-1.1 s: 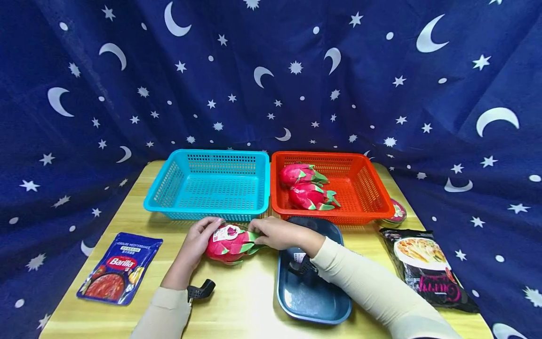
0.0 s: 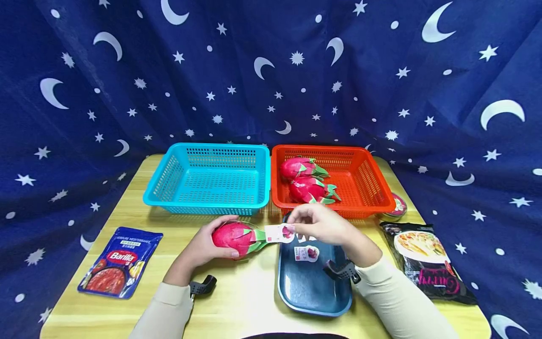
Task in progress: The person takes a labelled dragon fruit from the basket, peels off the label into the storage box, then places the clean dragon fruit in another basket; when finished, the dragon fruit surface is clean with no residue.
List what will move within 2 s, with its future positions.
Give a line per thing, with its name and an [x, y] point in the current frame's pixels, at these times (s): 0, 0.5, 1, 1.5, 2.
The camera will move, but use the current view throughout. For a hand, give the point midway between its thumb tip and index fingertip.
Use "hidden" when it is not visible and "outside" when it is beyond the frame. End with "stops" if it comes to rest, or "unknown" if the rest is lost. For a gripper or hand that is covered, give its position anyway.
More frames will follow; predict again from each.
pink dragon fruit: [235, 238] [236, 237] [237, 241] [216, 228] [332, 173]
white and pink fruit label: [279, 233] [305, 273] stops
left hand: [242, 236] [241, 234] [243, 242] [226, 227] [333, 178]
right hand: [293, 234] [322, 268] [336, 231] [366, 211] [368, 211]

